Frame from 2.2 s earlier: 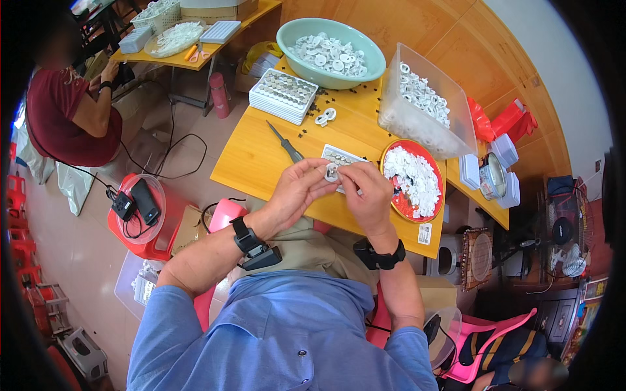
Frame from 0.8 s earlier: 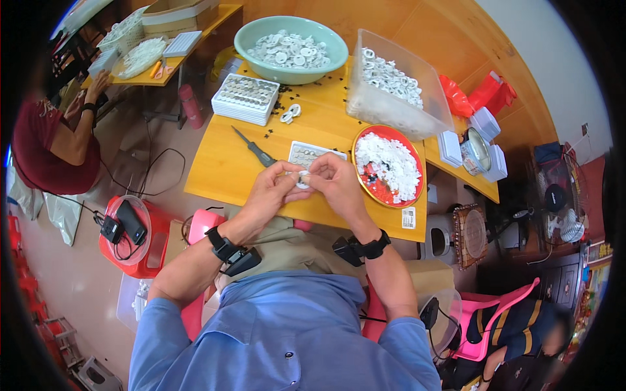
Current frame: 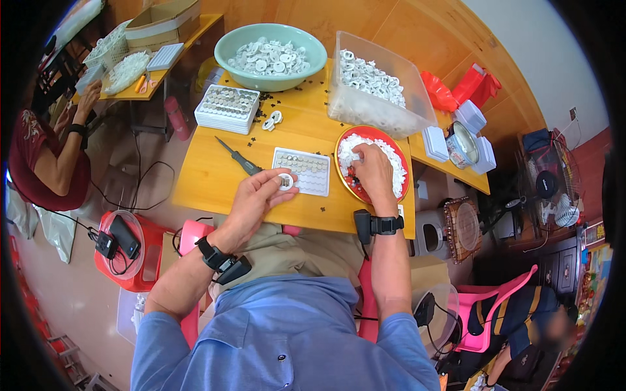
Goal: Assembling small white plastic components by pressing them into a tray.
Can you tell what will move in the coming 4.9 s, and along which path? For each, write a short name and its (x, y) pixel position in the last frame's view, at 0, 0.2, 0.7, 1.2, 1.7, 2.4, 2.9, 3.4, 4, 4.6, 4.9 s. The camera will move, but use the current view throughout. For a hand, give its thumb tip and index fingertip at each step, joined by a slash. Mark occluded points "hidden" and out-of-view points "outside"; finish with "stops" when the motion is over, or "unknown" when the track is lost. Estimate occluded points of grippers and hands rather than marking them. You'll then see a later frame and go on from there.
small white plastic battery cover: hidden (359, 154) (329, 155) (294, 174) (298, 172) (290, 179) (289, 180) hidden hidden hidden hidden
right hand: (358, 160)/(357, 152) (365, 154)/(365, 147) (334, 154)/(333, 151) (298, 178)/(295, 169) (301, 177)/(298, 168) (295, 179)/(292, 173) (295, 180)/(294, 175) (293, 181)/(292, 173) (290, 183)/(289, 180) (297, 178)/(297, 175) (294, 178)/(293, 176)

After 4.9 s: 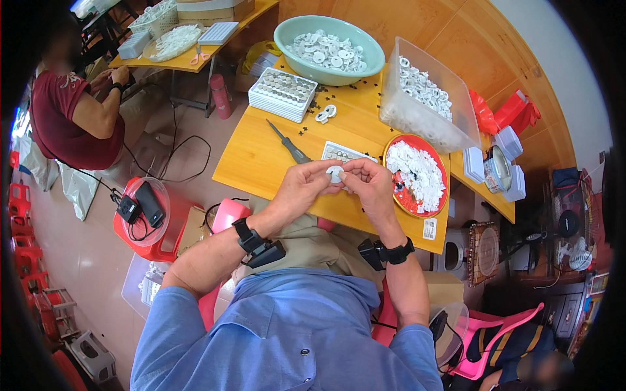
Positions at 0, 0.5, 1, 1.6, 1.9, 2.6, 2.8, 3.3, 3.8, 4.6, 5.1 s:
left hand: (331, 174)/(341, 166) (330, 171)/(340, 161) (332, 176)/(334, 159) (333, 185)/(335, 169) (335, 185)/(334, 169) (335, 189)/(331, 177) (336, 183)/(331, 169) (335, 177)/(338, 156) (339, 178)/(347, 158) (330, 170)/(343, 158) (330, 172)/(340, 162)
right hand: (342, 174)/(342, 171) (343, 176)/(343, 171) (347, 171)/(349, 166) (348, 172)/(347, 168) (348, 171)/(346, 168) (347, 175)/(345, 173) (350, 171)/(348, 168) (350, 173)/(353, 169) (354, 168)/(352, 165) (351, 170)/(351, 165) (344, 175)/(342, 167)

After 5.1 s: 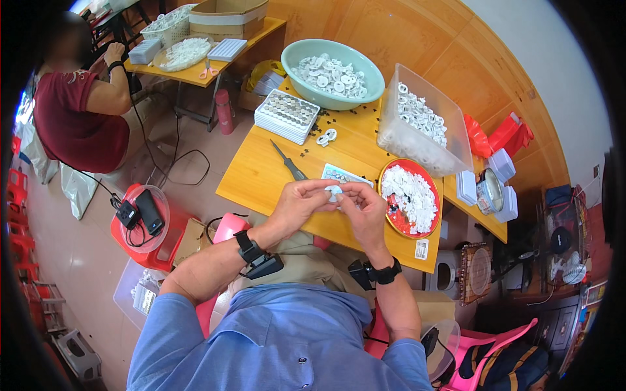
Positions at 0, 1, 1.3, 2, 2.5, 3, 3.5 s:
white round plastic ring-light housing: (334, 194) (331, 195) (344, 184) hidden hidden hidden hidden
white round plastic ring-light housing: (327, 137) (327, 137) (327, 137) (325, 135) (323, 147) (328, 182) (313, 172)
left hand: (328, 193)/(337, 183) (324, 194)/(336, 184) (316, 177)/(326, 175) (305, 170)/(311, 172) (305, 171)/(314, 172) (318, 175)/(329, 171) (304, 169)/(315, 164)
right hand: (341, 196)/(340, 189) (338, 198)/(341, 192) (352, 188)/(353, 183) (340, 135)/(339, 131) (336, 149)/(335, 147) (337, 177)/(334, 176) (333, 194)/(331, 192)

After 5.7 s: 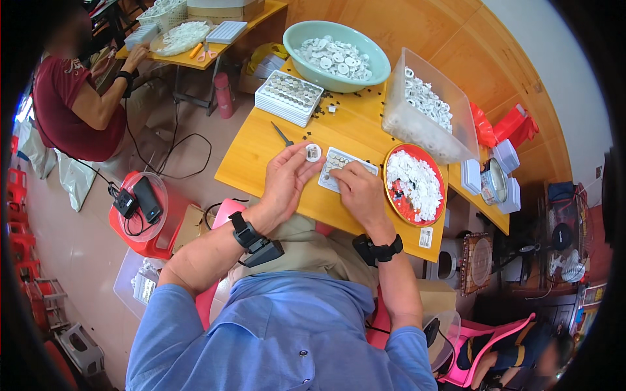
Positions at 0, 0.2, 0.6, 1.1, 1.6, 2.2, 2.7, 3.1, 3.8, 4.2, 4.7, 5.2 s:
white round plastic ring-light housing: (312, 152) (313, 154) (318, 159) (332, 171) (332, 171) (333, 174) (334, 177) (335, 176) (326, 166) (333, 173) (339, 174) (343, 176)
left hand: (303, 150)/(311, 144) (304, 150)/(312, 146) (309, 154)/(318, 151) (322, 165)/(335, 164) (323, 166)/(334, 163) (325, 170)/(334, 166) (328, 171)/(336, 169) (332, 175)/(336, 171) (325, 168)/(331, 158) (324, 169)/(336, 162) (330, 170)/(344, 165) (333, 175)/(347, 169)
right hand: (342, 177)/(335, 173) (339, 180)/(333, 177) (337, 180)/(335, 178) (343, 172)/(345, 170) (341, 174)/(342, 171) (341, 174)/(341, 172) (339, 174)/(342, 171) (352, 167)/(348, 169) (421, 163)/(420, 158) (403, 180)/(403, 170) (410, 172)/(410, 171) (419, 162)/(416, 160)

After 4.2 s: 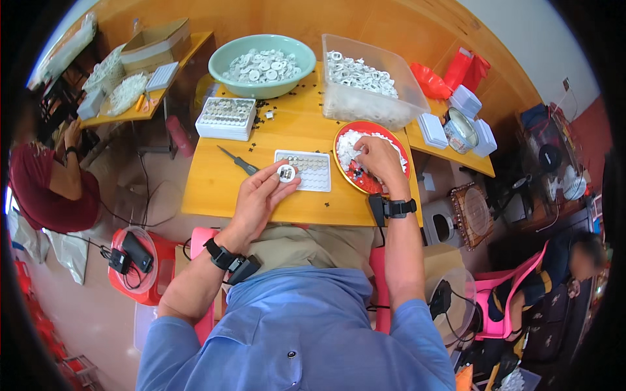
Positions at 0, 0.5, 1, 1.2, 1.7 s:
small white plastic battery cover: hidden hidden (368, 141) (339, 136) (296, 162)
right hand: (362, 159)/(359, 149) (366, 149)/(366, 147) (370, 136)/(367, 135) (347, 137)/(341, 129) (304, 163)/(301, 157)

